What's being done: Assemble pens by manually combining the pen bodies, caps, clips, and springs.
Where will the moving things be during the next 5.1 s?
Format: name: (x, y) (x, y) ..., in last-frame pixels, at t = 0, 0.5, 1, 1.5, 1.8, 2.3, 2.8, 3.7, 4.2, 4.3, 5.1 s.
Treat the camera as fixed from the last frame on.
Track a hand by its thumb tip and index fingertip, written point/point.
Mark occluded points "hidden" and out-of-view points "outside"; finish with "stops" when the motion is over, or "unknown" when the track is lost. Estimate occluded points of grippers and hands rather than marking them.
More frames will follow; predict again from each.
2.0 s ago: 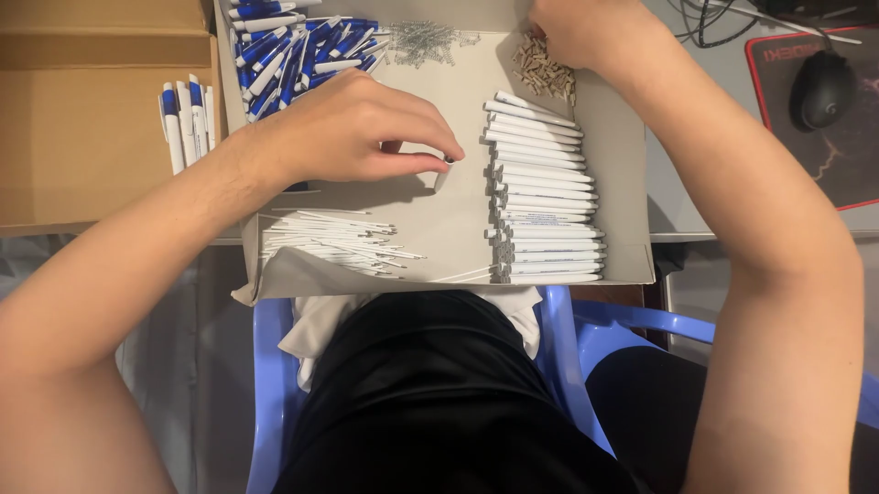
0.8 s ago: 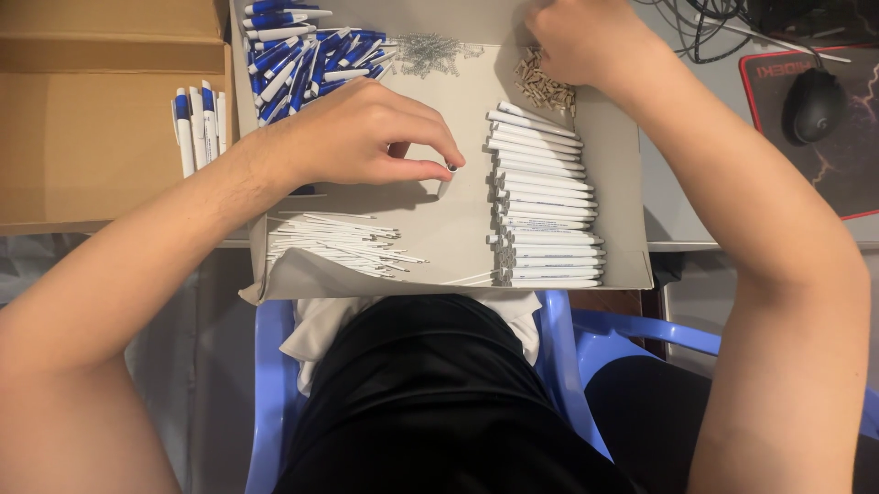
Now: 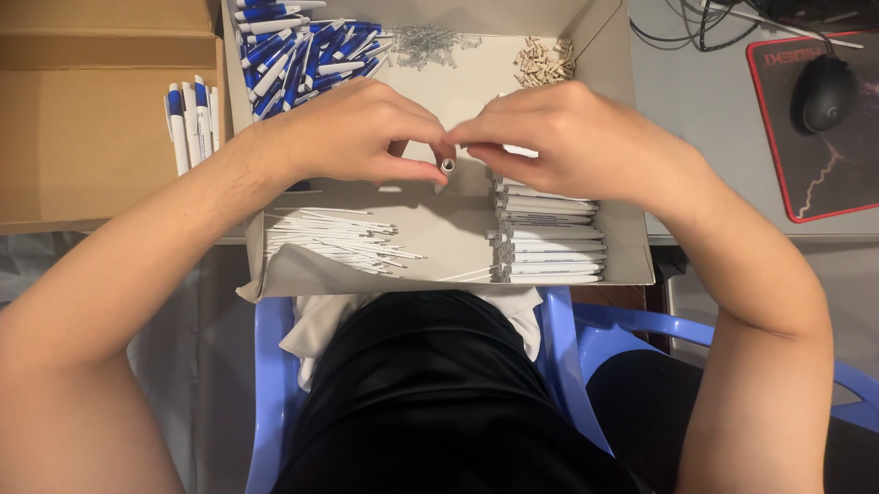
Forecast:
white pen barrel: (444, 176) (445, 178) (444, 178) (443, 179) (443, 174) (445, 175) (448, 177) (485, 141) (484, 142) (484, 143) (491, 139)
blue pen cap with white clip: hidden hidden hidden hidden hidden (375, 120) (388, 129) (421, 106) (426, 117) (428, 121) (429, 112)
small beige plastic pen insert: (449, 140) (447, 166) (448, 168) hidden hidden hidden hidden hidden hidden hidden hidden
left hand: (443, 184)/(446, 169) (445, 182)/(432, 171) (444, 182)/(427, 171) (440, 179)/(431, 173) (387, 118)/(391, 102) (376, 131)/(368, 109) (381, 137)/(391, 123) (409, 111)/(425, 100) (414, 123)/(434, 107) (416, 130)/(435, 113) (419, 115)/(434, 104)
right hand: (473, 152)/(446, 152) (461, 162)/(451, 162) (460, 167)/(453, 167) (459, 169)/(453, 169) (467, 166)/(443, 155) (461, 174)/(448, 162) (458, 183)/(441, 174) (479, 140)/(504, 146) (481, 145)/(488, 146) (480, 147)/(491, 150) (475, 140)/(468, 137)

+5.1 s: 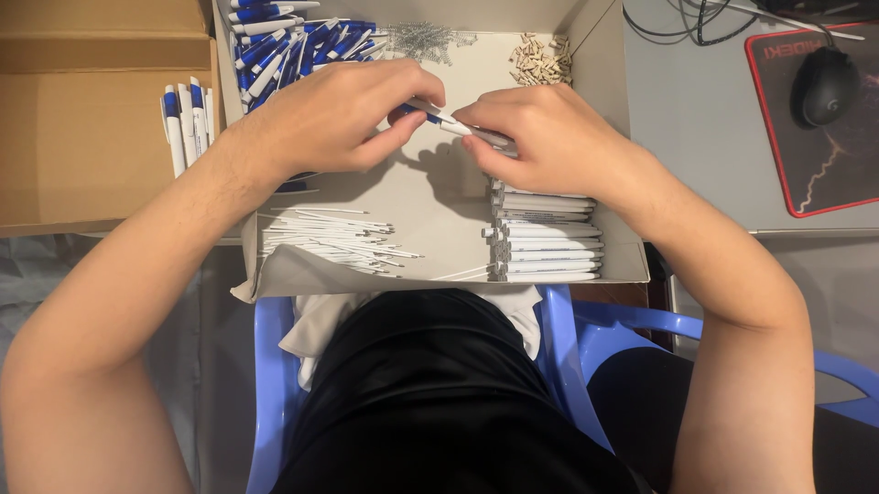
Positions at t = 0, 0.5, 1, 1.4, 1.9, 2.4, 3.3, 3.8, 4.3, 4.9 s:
white pen barrel: (488, 137) (484, 132) (486, 137) (505, 134) (485, 144) (481, 157) stops
blue pen cap with white clip: (426, 111) (419, 118) (418, 122) (434, 125) (408, 140) (401, 164) (400, 166) (402, 170) (400, 170) (397, 163)
left hand: (415, 114)/(431, 103) (420, 126)/(436, 110) (424, 134)/(440, 117) (458, 147)/(468, 122) (418, 151)/(427, 137) (399, 182)/(432, 120) (393, 180)/(404, 153) (396, 183)/(407, 158) (398, 182)/(405, 158) (392, 173)/(399, 154)
right hand: (472, 139)/(465, 136) (466, 137)/(456, 130) (465, 140)/(455, 132) (472, 137)/(487, 125) (533, 152)/(531, 140) (543, 155)/(532, 146) (543, 145)/(548, 145) (544, 148)/(547, 151) (545, 149)/(545, 172) (543, 158)/(534, 150)

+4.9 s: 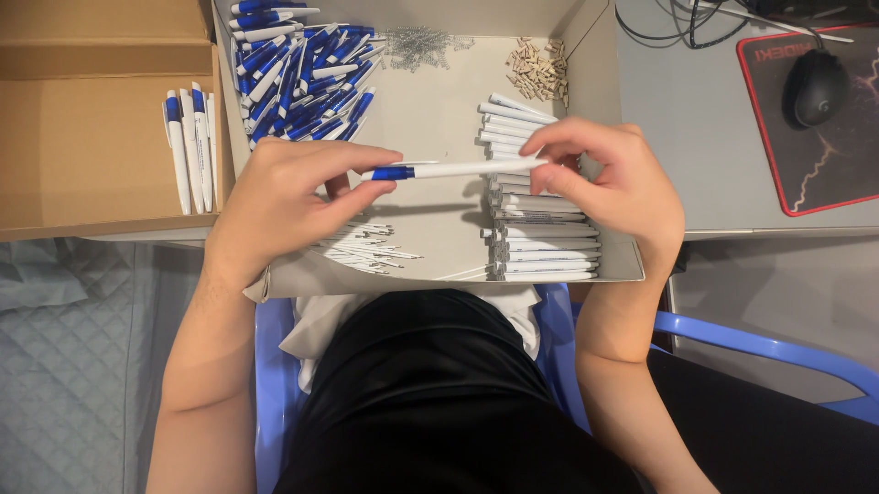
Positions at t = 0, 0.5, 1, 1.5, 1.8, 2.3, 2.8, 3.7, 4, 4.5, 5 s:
right hand: (537, 166)/(528, 158) (530, 166)/(533, 168) (535, 165)/(533, 179) (536, 160)/(540, 203) (525, 174)/(525, 174) (531, 167)/(534, 196) (523, 178)/(522, 179) (521, 186)/(522, 171) (526, 175)/(524, 184) (528, 176)/(524, 183) (524, 176)/(527, 192)

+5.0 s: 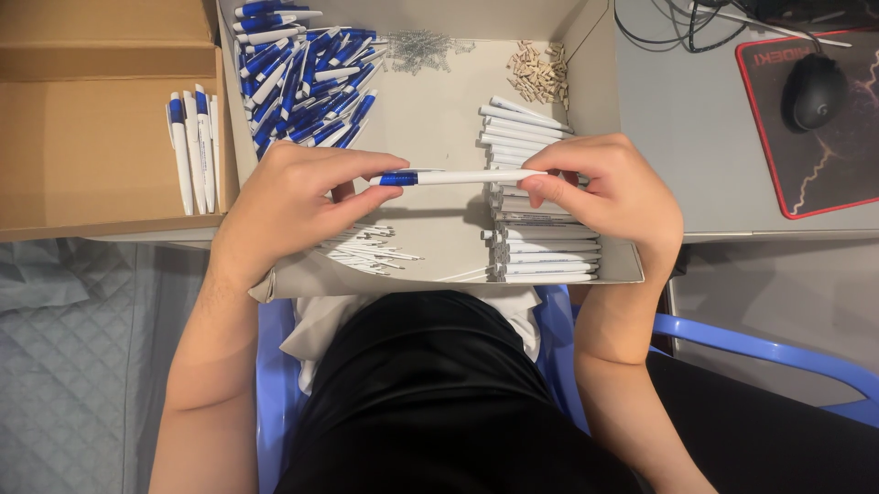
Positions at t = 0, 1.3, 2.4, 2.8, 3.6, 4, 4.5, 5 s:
white pen barrel: (478, 176) (477, 186) (477, 186) (475, 187) (475, 191) (478, 187) (475, 193) (478, 194)
blue pen cap with white clip: (397, 178) (398, 189) (400, 191) stops
left hand: (394, 192)/(399, 170) (399, 202)/(398, 192) (400, 204)/(397, 195) (402, 205)/(398, 195) (403, 206)/(396, 204) (402, 204)/(395, 199) (402, 207)/(394, 206) (402, 204)/(392, 205)
right hand: (524, 178)/(528, 193) (522, 187)/(522, 191) (521, 188)/(521, 192) (529, 176)/(536, 209) (522, 184)/(527, 202) (521, 200)/(523, 185) (517, 195)/(524, 214) (513, 209)/(514, 196)

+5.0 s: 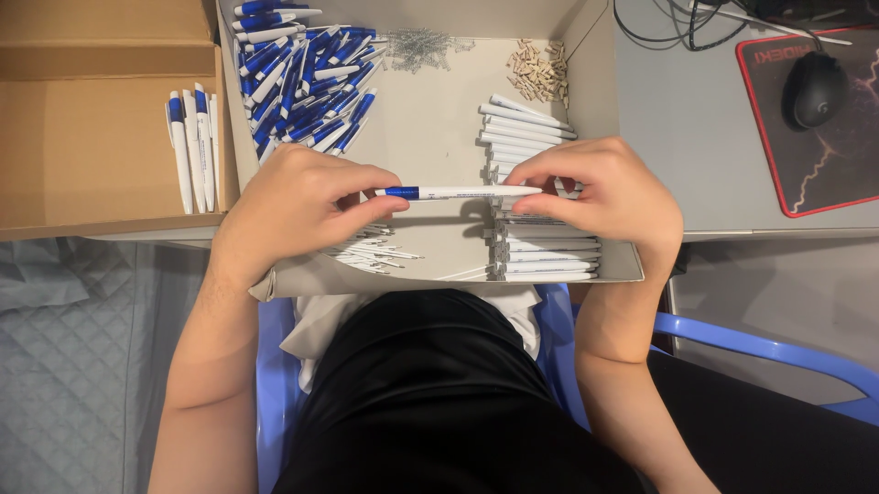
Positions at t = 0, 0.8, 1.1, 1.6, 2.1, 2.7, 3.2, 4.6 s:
white pen barrel: (478, 192) (475, 194) (475, 193) (349, 129) (136, 112) (134, 126) (183, 157) (190, 144)
blue pen cap with white clip: (400, 193) (402, 200) (400, 196) (216, 77) (66, 23) (90, 29) (174, 93) (178, 110)
left hand: (402, 202)/(392, 203) (405, 212)/(394, 211) (396, 206)/(407, 196) (230, 85)/(248, 79) outside/(74, 16) (91, 24)/(88, 8) (192, 93)/(179, 78) (334, 201)/(335, 204)
right hand: (513, 207)/(514, 194) (519, 193)/(523, 209) (520, 192)/(526, 211) (516, 202)/(523, 211) (515, 194)/(522, 208) (517, 192)/(525, 209) (515, 191)/(520, 204) (529, 185)/(522, 203)

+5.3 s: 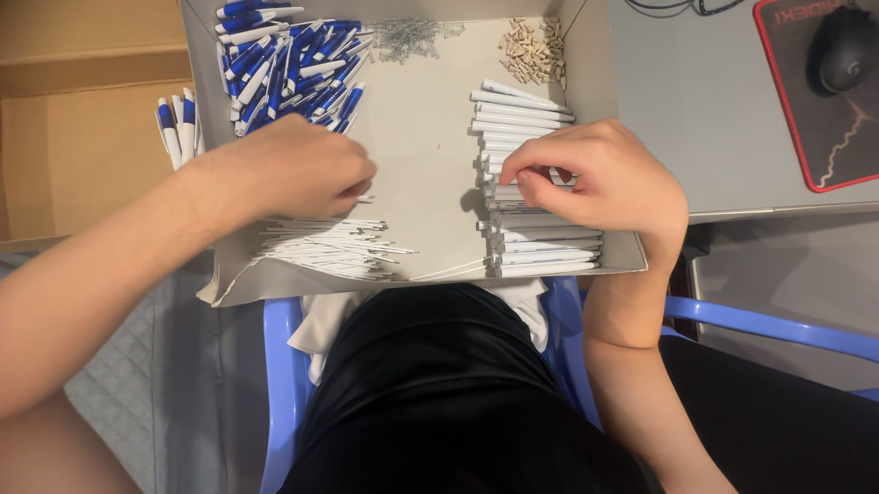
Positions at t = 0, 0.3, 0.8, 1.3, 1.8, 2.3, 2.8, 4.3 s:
thin white ink refill: (357, 200) (413, 177) (515, 157) (528, 157) stops
left hand: (346, 193)/(340, 195) (425, 164)/(415, 174) (534, 131)/(536, 132) (443, 40)/(469, 29) (426, 48)/(428, 35) (434, 57)/(430, 49) (434, 55)/(435, 53) (392, 32)/(369, 36)
right hand: (523, 169)/(514, 186) (520, 174)/(501, 179) (517, 172)/(539, 181) (523, 162)/(501, 176) stops

